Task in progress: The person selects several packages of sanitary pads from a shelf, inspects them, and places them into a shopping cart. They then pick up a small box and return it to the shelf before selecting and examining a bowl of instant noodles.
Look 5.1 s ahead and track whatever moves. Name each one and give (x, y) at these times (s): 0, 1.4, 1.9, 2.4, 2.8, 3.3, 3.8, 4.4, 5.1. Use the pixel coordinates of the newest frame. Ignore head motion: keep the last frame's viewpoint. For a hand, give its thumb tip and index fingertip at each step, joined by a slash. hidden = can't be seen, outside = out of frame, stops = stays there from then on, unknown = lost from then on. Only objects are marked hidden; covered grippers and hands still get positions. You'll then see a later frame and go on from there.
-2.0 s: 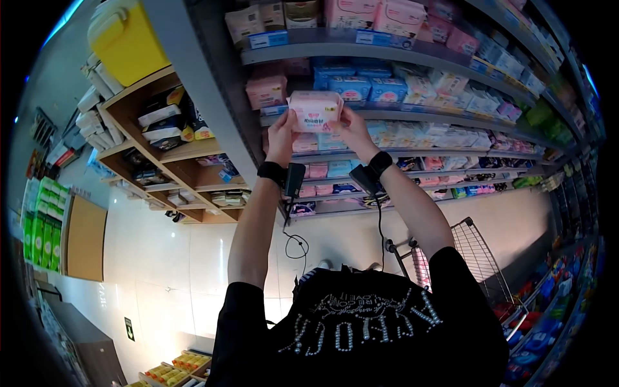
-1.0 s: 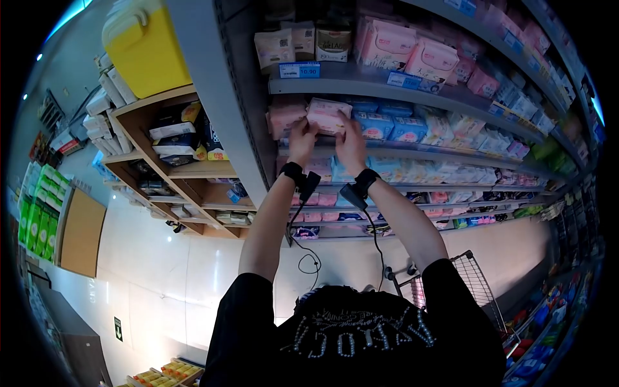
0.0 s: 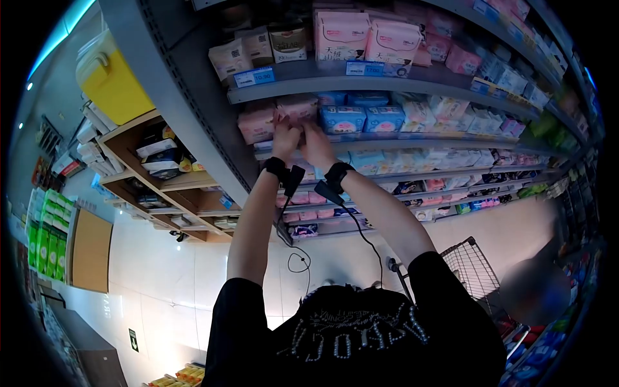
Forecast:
pale pink sanitary pad pack: hidden (451, 270) (435, 268) (466, 264) (461, 261) (435, 249) (435, 249) (355, 186) (298, 122)
left hand: (301, 124)/(298, 117) (447, 276)/(446, 275) (440, 263)/(435, 267) (444, 260)/(438, 257) (451, 251)/(447, 254) (423, 239)/(423, 238) (421, 237)/(425, 233) (345, 182)/(345, 175) (285, 122)/(285, 119)
right hand: (306, 137)/(301, 121) (439, 284)/(439, 283) (423, 276)/(427, 274) (459, 270)/(457, 271) (459, 263)/(457, 259) (444, 256)/(439, 251) (447, 257)/(445, 249) (372, 191)/(371, 181) (309, 127)/(314, 116)

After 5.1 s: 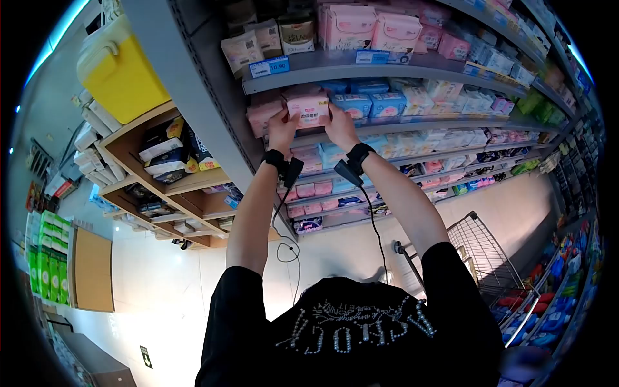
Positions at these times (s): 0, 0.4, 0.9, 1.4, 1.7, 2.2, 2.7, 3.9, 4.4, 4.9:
bright pink sanitary pad pack: (438, 267) (438, 267) (438, 267) (438, 267) (438, 267) (438, 267) (439, 263) (457, 230) (434, 212) (442, 206)
left hand: (298, 111)/(297, 109) (296, 115)/(292, 113) (295, 138)/(289, 128) (385, 231)/(384, 229) (433, 253)/(431, 251) (454, 253)/(452, 253) (450, 239)/(445, 241) (465, 223)/(453, 217) (428, 204)/(426, 205) (430, 201)/(432, 198)
right hand: (322, 114)/(324, 105) (323, 118)/(322, 98) (344, 138)/(341, 123) (425, 256)/(422, 252) (455, 279)/(454, 276) (462, 272)/(461, 271) (444, 257)/(448, 259) (467, 229)/(463, 230) (447, 210)/(442, 208) (459, 207)/(453, 200)

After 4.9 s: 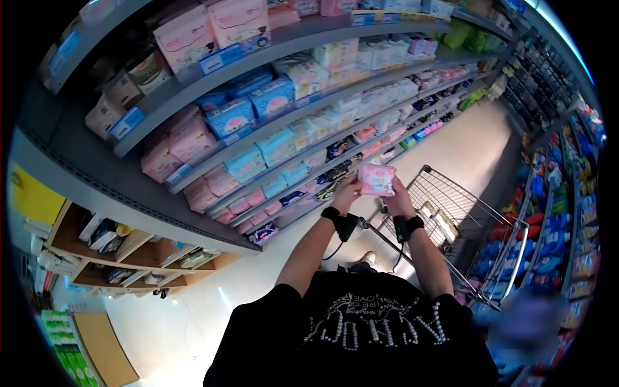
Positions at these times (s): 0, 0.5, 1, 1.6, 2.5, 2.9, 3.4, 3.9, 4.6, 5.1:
bright pink sanitary pad pack: (377, 180) (377, 184) (407, 175) (459, 184) (460, 190) (418, 38) outside (373, 2) stops
left hand: (361, 180)/(363, 174) (360, 181)/(362, 173) (389, 169)/(392, 164) (447, 176)/(450, 172) (458, 189)/(454, 179) (415, 51)/(404, 32) (353, 4)/outside (402, 72)/(401, 54) (414, 208)/(412, 207) (413, 211)/(411, 211)
right hand: (396, 176)/(388, 170) (396, 183)/(392, 173) (425, 178)/(421, 170) (473, 196)/(471, 188) (476, 197)/(470, 190) (432, 47)/(430, 37) (382, 4)/outside (413, 117)/(410, 113) (426, 245)/(429, 247) (413, 235)/(424, 240)

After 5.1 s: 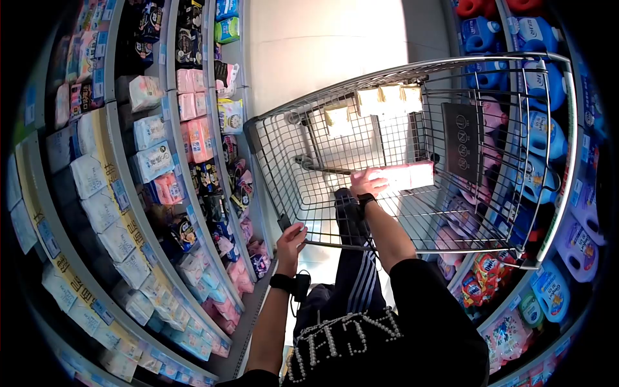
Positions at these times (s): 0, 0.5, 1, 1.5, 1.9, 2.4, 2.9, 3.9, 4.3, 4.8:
bright pink sanitary pad pack: (368, 181) (353, 183) (321, 201) (336, 221) (322, 228) (133, 314) hidden outside outside hidden
left hand: (303, 231)/(302, 223) (308, 220)/(304, 212) (317, 214)/(296, 189) (312, 226)/(308, 201) (297, 236)/(292, 211) (129, 323)/(119, 304) unknown
right hand: (350, 178)/(372, 165) (343, 180)/(367, 169) (344, 197)/(342, 180) (367, 225)/(366, 197) (355, 228)/(350, 202) (118, 322)/(103, 297) unknown

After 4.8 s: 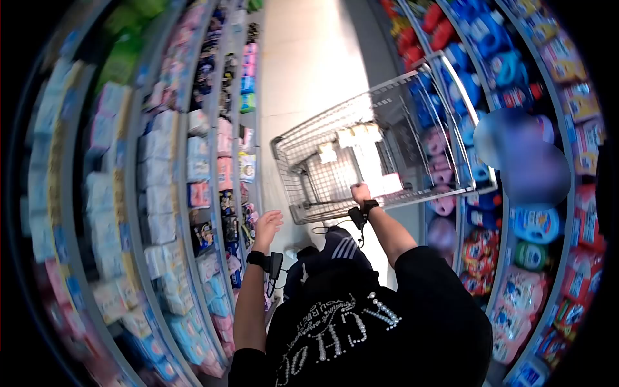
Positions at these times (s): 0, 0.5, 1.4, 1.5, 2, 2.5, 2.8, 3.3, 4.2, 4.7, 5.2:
bright pink sanitary pad pack: (376, 186) (372, 183) (308, 184) (301, 184) (326, 185) (334, 188) (329, 188) (288, 184) (64, 326) (74, 333) (80, 333)
left hand: (278, 216)/(280, 209) (306, 211)/(305, 208) (311, 197)/(298, 190) (311, 191)/(296, 179) (314, 186)/(308, 177) (319, 187)/(319, 178) (314, 188)/(314, 179) (272, 189)/(266, 181) (67, 344)/(67, 336) (79, 340)/(74, 340) (84, 338)/(76, 341)
right hand: (352, 185)/(351, 186) (363, 178)/(376, 175) (307, 181)/(311, 177) (301, 182)/(304, 178) (346, 177)/(338, 173) (354, 183)/(348, 176) (349, 182)/(343, 175) (304, 171)/(296, 168) (62, 324)/(51, 307) (69, 328)/(58, 332) (70, 328)/(66, 325)

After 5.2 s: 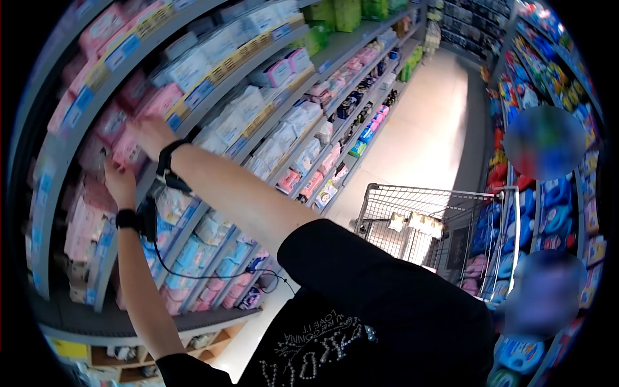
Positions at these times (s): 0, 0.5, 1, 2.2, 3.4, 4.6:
bright pink sanitary pad pack: (426, 275) (426, 275) (426, 275) (414, 270) (400, 265) (391, 259)
left hand: (125, 158)/(113, 151) (220, 183)/(200, 172) (367, 266)/(368, 263) (357, 247)/(356, 248) (386, 255)/(390, 252) (372, 248)/(373, 248)
right hand: (137, 133)/(135, 128) (282, 189)/(276, 179) (406, 264)/(408, 264) (411, 264)/(422, 263) (418, 268)/(417, 259) (413, 261)/(410, 260)

